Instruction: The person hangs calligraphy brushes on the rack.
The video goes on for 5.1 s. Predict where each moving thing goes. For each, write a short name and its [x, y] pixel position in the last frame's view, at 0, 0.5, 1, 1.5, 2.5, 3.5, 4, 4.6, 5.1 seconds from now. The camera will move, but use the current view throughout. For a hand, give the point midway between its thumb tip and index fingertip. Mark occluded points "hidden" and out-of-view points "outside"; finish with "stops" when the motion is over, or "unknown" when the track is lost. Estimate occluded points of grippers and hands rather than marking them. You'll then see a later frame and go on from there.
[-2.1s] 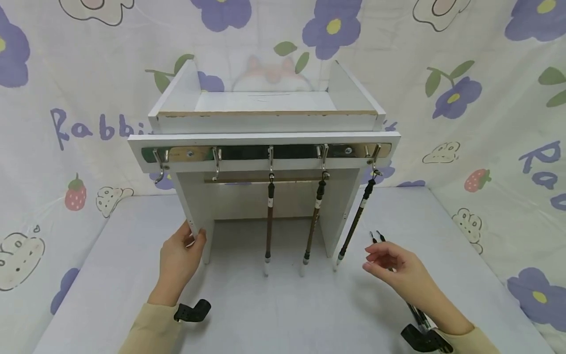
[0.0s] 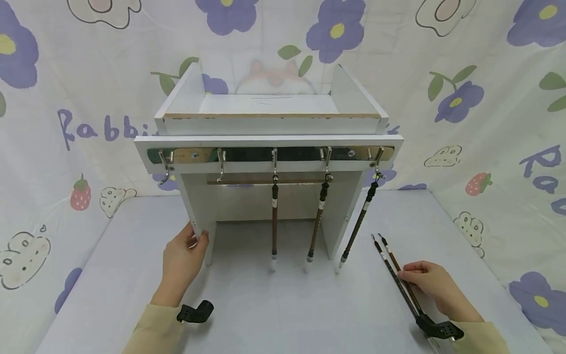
reddish-brown calligraphy brush: [407, 284] [408, 283] [408, 281] [410, 273] [404, 253] [398, 235] hidden [360, 233] [337, 237]
right hand: [395, 264] [394, 264] [395, 264] [399, 256] [398, 238] [399, 225] [393, 224] [363, 227] [338, 231]

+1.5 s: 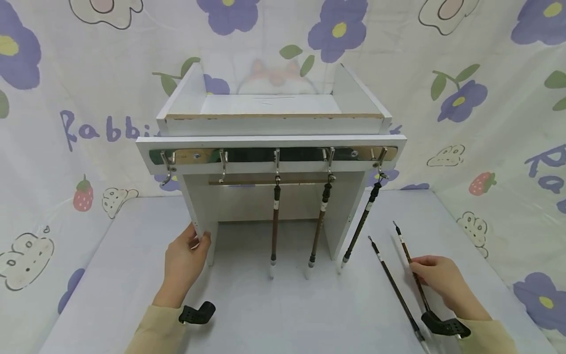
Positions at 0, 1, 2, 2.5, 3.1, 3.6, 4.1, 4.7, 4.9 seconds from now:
reddish-brown calligraphy brush: [415, 274] [411, 256] [410, 240] hidden [369, 237] [343, 240] [319, 235] [287, 237] [278, 238]
right hand: [402, 256] [401, 238] [402, 226] [396, 225] [366, 228] [340, 231] [317, 234] [290, 235] [283, 235]

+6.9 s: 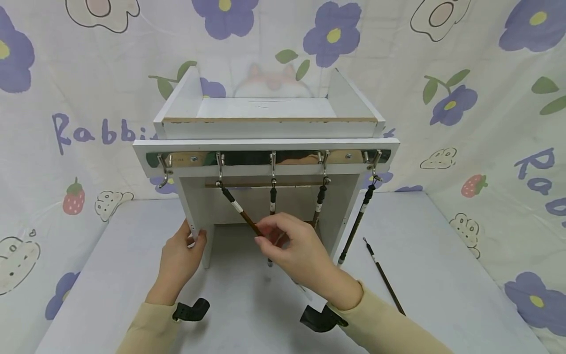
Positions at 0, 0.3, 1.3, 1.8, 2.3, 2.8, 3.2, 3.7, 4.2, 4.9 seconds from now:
reddish-brown calligraphy brush: [260, 235] [262, 236] [239, 242] [233, 236] [231, 233] stops
right hand: [265, 231] [266, 232] [251, 253] [244, 245] [242, 240] [241, 240] [245, 253] [286, 262] [327, 265] [360, 253]

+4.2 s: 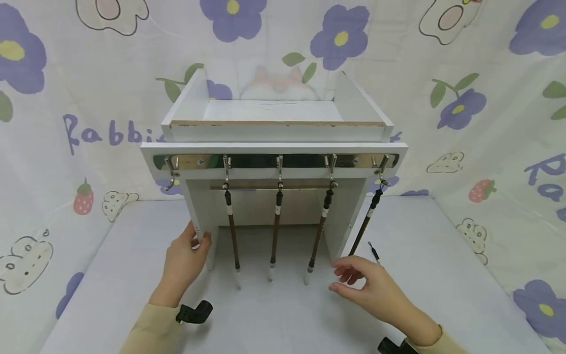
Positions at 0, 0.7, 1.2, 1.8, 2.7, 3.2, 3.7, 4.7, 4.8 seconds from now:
dark calligraphy brush: [375, 254] [375, 254] [375, 254] [375, 254] [395, 293] [396, 294] [394, 292] [400, 276] [400, 268]
right hand: [332, 269] [365, 257] [379, 258] [383, 266] [384, 272] [384, 274] [385, 274] [389, 256] [389, 252]

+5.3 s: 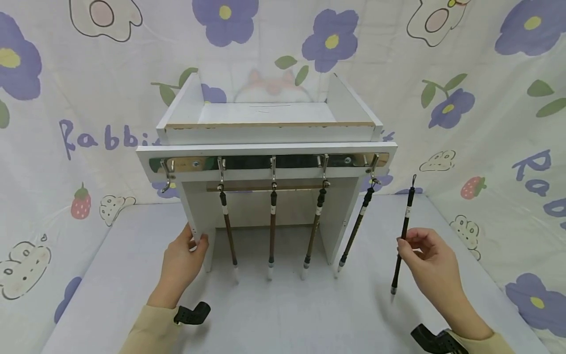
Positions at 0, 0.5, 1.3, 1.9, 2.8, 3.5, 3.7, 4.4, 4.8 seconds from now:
dark calligraphy brush: [402, 243] [393, 237] [357, 238] [326, 238] [288, 239] [252, 238] [238, 237] [216, 238] [217, 237]
right hand: [394, 234] [386, 232] [355, 233] [327, 235] [292, 235] [259, 234] [246, 233] [226, 233] [227, 232]

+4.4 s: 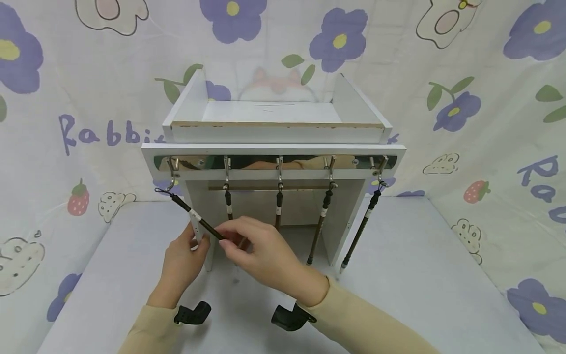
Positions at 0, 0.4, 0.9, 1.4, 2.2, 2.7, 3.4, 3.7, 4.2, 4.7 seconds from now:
dark calligraphy brush: [221, 238] [222, 237] [221, 237] [223, 244] [221, 245] [221, 245] [218, 247] [216, 247] stops
right hand: [230, 234] [231, 232] [230, 232] [231, 237] [229, 239] [230, 240] [227, 240] [225, 240] [221, 239] [220, 239]

